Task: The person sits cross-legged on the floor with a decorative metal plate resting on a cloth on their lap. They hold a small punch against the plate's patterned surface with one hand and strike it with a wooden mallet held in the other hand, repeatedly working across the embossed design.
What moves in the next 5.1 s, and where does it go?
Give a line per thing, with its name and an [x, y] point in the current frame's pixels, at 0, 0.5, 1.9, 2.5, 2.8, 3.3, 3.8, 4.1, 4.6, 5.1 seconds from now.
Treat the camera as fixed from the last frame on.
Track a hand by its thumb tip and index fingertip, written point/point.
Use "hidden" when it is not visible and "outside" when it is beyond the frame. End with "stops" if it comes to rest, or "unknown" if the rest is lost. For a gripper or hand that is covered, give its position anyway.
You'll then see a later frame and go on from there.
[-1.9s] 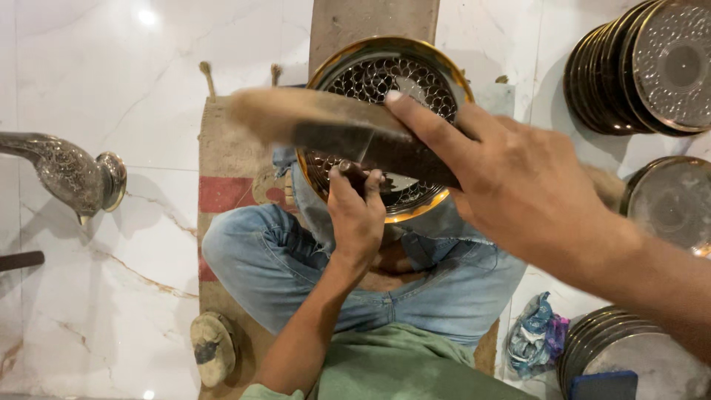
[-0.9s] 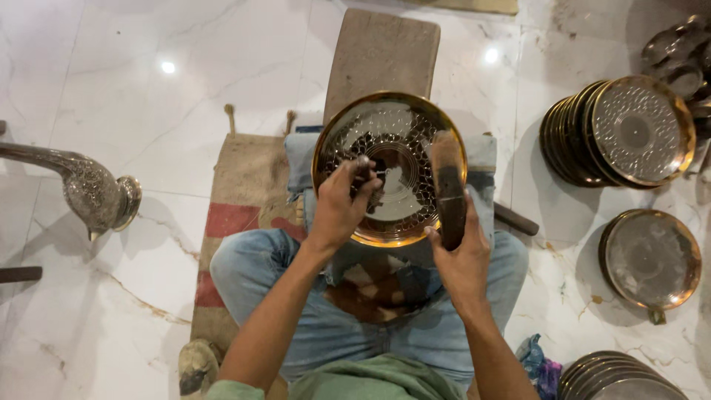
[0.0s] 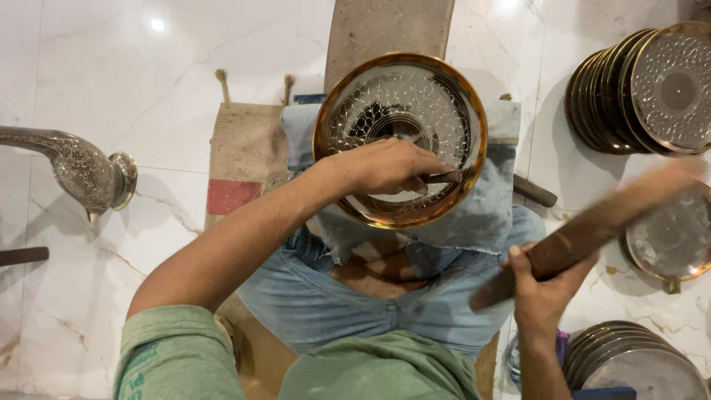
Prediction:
long wooden mallet stick: [578, 239] [522, 203] [461, 151] [523, 196] [560, 229] [531, 227] [516, 221] [510, 178] [471, 165] [505, 150]
small metal punch: [438, 177] [416, 163] [366, 174] [423, 166] [431, 180] [428, 176] [422, 179] [382, 168] [358, 184] [367, 181]
left hand: [421, 193]/[455, 171] [414, 177]/[429, 150] [387, 170]/[373, 164] [415, 180]/[430, 157] [421, 193]/[441, 171] [416, 193]/[440, 164] [411, 194]/[432, 168] [392, 180]/[386, 158] [381, 183]/[364, 176] [385, 181]/[370, 170]
right hand: [509, 252]/[572, 225] [516, 217]/[539, 169] [490, 158]/[417, 115] [520, 213]/[559, 161] [498, 247]/[545, 214] [499, 253]/[561, 213] [503, 233]/[528, 188] [507, 185]/[488, 117] [488, 172]/[433, 125] [479, 158]/[418, 102]

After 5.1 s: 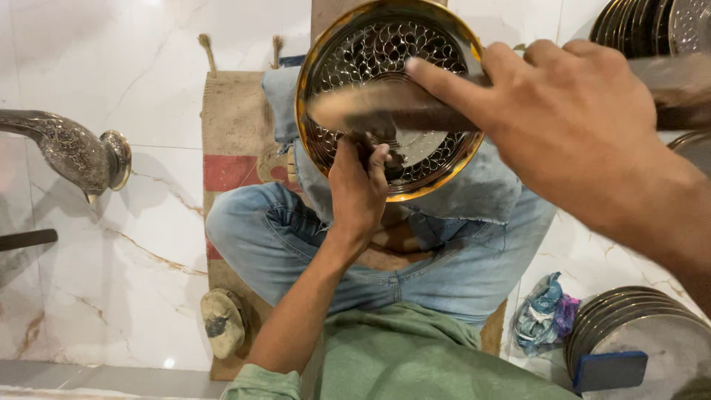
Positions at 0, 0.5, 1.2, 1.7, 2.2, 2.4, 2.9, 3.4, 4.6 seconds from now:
long wooden mallet stick: [517, 100] [538, 149] [518, 246] [551, 211] [537, 112] [481, 107] [460, 135] [470, 90] [580, 225]
small metal punch: [363, 147] [406, 132] [437, 129] [440, 155] [394, 123] [368, 131] [344, 172] [355, 155] [452, 158]
left hand: [383, 146]/[366, 134] [410, 152]/[411, 125] [427, 166]/[452, 140] [421, 169]/[454, 145] [395, 143]/[399, 111] [381, 144]/[367, 119] [366, 158]/[346, 147] [380, 151]/[361, 144] [435, 172]/[462, 149]
right hand: [485, 112]/[410, 47] [527, 158]/[543, 78] [482, 254]/[535, 224] [509, 224]/[584, 204] [518, 156]/[522, 82] [496, 125]/[448, 57] [470, 138]/[387, 93] [465, 106]/[410, 42] [514, 232]/[576, 211]

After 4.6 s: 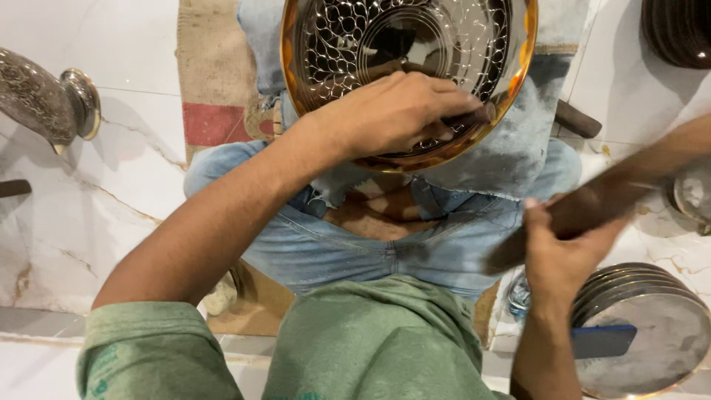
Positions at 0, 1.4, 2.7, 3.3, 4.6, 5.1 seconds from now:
long wooden mallet stick: [600, 200] [599, 148] [548, 198] [567, 151] [556, 181] [566, 175]
small metal punch: [467, 117] [462, 57] [476, 74] [455, 78] [463, 104] [459, 82]
left hand: [445, 132]/[480, 106] [448, 87]/[480, 32] [452, 105]/[494, 67] [440, 98]/[474, 59] [435, 113]/[475, 96] [437, 104]/[482, 64]
right hand: [524, 203]/[598, 184] [551, 183]/[673, 128] [503, 210]/[580, 179] [539, 167]/[602, 106] [521, 196]/[566, 165] [519, 199]/[615, 162]

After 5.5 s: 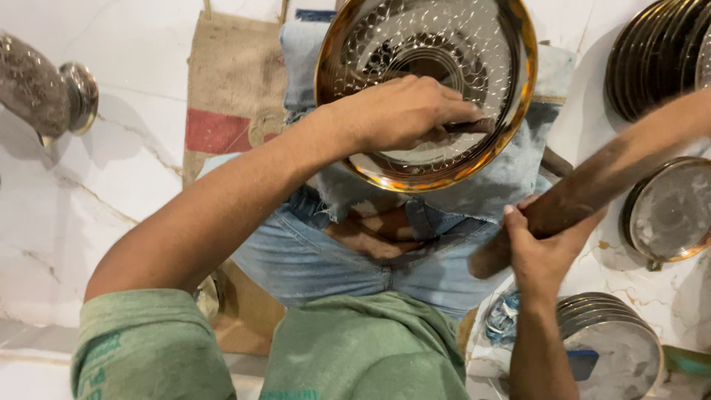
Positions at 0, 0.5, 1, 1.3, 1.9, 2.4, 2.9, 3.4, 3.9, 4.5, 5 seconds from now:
long wooden mallet stick: [589, 187] [571, 120] [573, 127] [584, 173] [575, 191] [596, 144] [527, 103] [567, 109] [553, 183] [574, 177] [556, 141]
small metal punch: [467, 127] [404, 98] [405, 105] [448, 114] [450, 109] [434, 104] [369, 118] [379, 116] [434, 123] [421, 103] [403, 105]
left hand: [441, 136]/[481, 115] [414, 114]/[413, 88] [417, 118]/[414, 91] [434, 135]/[458, 106] [430, 130]/[460, 93] [413, 122]/[440, 89] [387, 121]/[374, 105] [394, 120]/[382, 107] [425, 142]/[446, 115] [417, 126]/[427, 82] [406, 124]/[410, 86]
right hand: [507, 207]/[593, 175] [553, 154]/[548, 80] [547, 153]/[533, 73] [544, 194]/[593, 138] [519, 217]/[610, 189] [550, 187]/[574, 126] [541, 128]/[463, 47] [552, 131]/[477, 56] [535, 198]/[578, 133] [528, 202]/[620, 158] [540, 165]/[542, 96]

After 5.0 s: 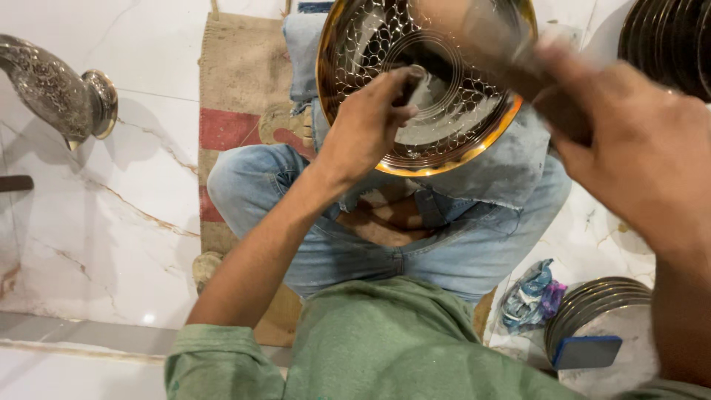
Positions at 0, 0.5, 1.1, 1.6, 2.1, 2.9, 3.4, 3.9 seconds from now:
long wooden mallet stick: [567, 111] [563, 97] [576, 103] [552, 92] [573, 106] [547, 131] [554, 67] [585, 126]
small metal punch: [408, 87] [368, 115] [360, 137] [386, 104] [429, 102] [392, 92] [376, 101] [361, 146]
left hand: [412, 106]/[413, 67] [383, 112]/[371, 105] [378, 123]/[355, 103] [401, 108]/[391, 97] [425, 125]/[443, 97] [402, 109]/[395, 80] [391, 110]/[381, 104] [377, 134]/[358, 115]
right hand: [551, 138]/[549, 65] [517, 102]/[424, 32] [462, 119]/[369, 83] [543, 96]/[455, 24] [552, 143]/[567, 60] [519, 161]/[602, 93] [532, 91]/[475, 1] [495, 130]/[397, 76]

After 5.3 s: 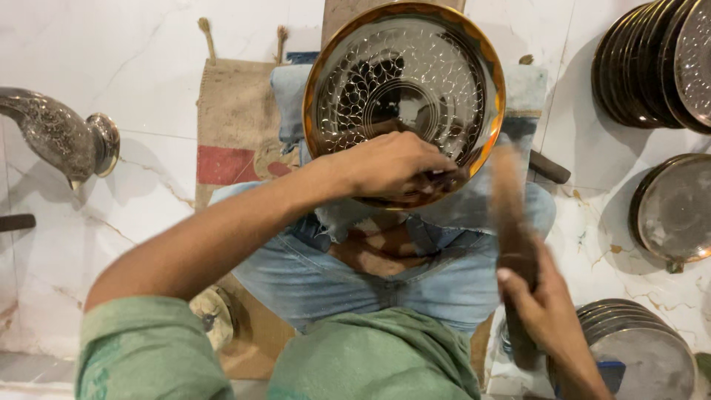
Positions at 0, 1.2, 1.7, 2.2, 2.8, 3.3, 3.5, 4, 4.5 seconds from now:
long wooden mallet stick: [517, 261] [545, 162] [533, 257] [584, 251] [553, 174] [475, 91] [470, 121] [572, 182] [534, 250]
small metal punch: [447, 178] [408, 150] [451, 196] [460, 179] [385, 142] [362, 169] [372, 162] [440, 161] [460, 162]
left hand: [430, 192]/[463, 171] [404, 166]/[413, 137] [430, 207]/[458, 193] [442, 194]/[478, 174] [400, 156]/[394, 132] [385, 167]/[369, 159] [392, 165]/[378, 150] [428, 179]/[454, 147] [445, 184]/[474, 154]
right hand: [501, 271]/[524, 233] [534, 174]/[526, 107] [489, 255]/[528, 234] [524, 247]/[595, 233] [544, 196]/[567, 131] [464, 134]/[453, 50] [519, 145]/[452, 82] [534, 211]/[557, 161] [496, 262]/[555, 235]

